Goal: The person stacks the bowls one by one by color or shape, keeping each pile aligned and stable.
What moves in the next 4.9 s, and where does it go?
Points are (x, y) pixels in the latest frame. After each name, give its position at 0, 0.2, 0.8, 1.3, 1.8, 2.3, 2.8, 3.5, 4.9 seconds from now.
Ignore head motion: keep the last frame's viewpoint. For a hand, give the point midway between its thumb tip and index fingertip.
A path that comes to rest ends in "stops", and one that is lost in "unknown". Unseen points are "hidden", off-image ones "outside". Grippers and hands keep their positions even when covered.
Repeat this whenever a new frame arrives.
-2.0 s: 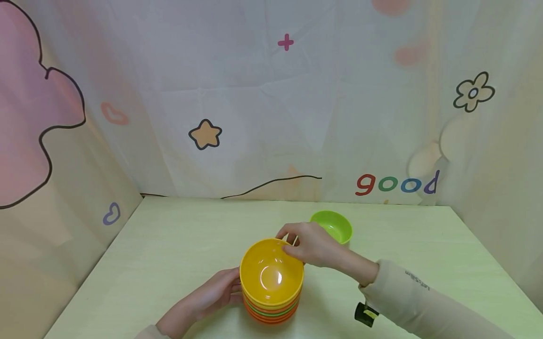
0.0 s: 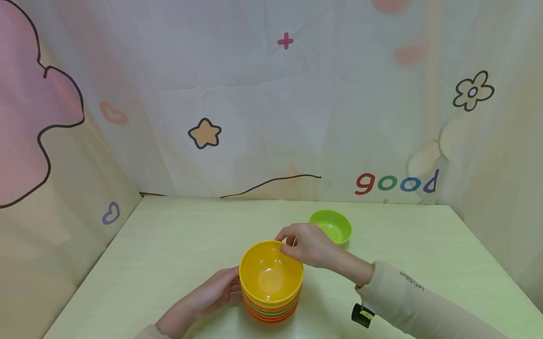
right hand: (279, 243) (279, 243) (279, 234) (290, 222) (308, 212) (326, 206) (338, 207) (340, 214) (343, 219)

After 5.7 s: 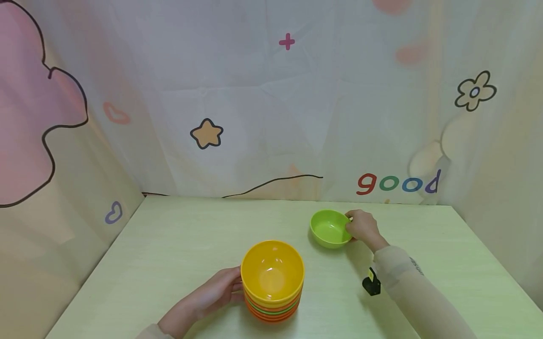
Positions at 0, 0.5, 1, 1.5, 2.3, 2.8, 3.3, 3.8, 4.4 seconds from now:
lime green plastic bowl: (332, 229) (334, 228) (328, 229) (324, 224) (323, 221) (314, 224) (297, 233) (286, 245) (276, 257)
right hand: (344, 219) (346, 217) (339, 216) (333, 210) (331, 204) (322, 205) (307, 211) (295, 222) (286, 229)

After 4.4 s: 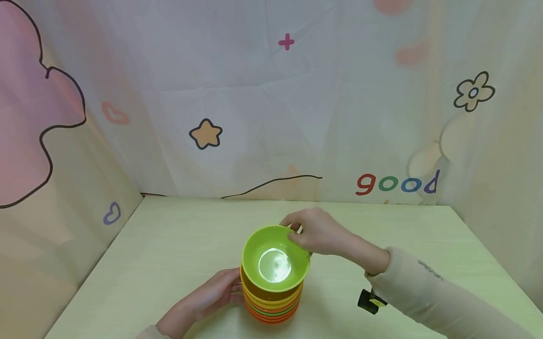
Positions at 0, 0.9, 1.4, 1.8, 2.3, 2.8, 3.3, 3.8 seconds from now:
lime green plastic bowl: (276, 258) (272, 266) stops

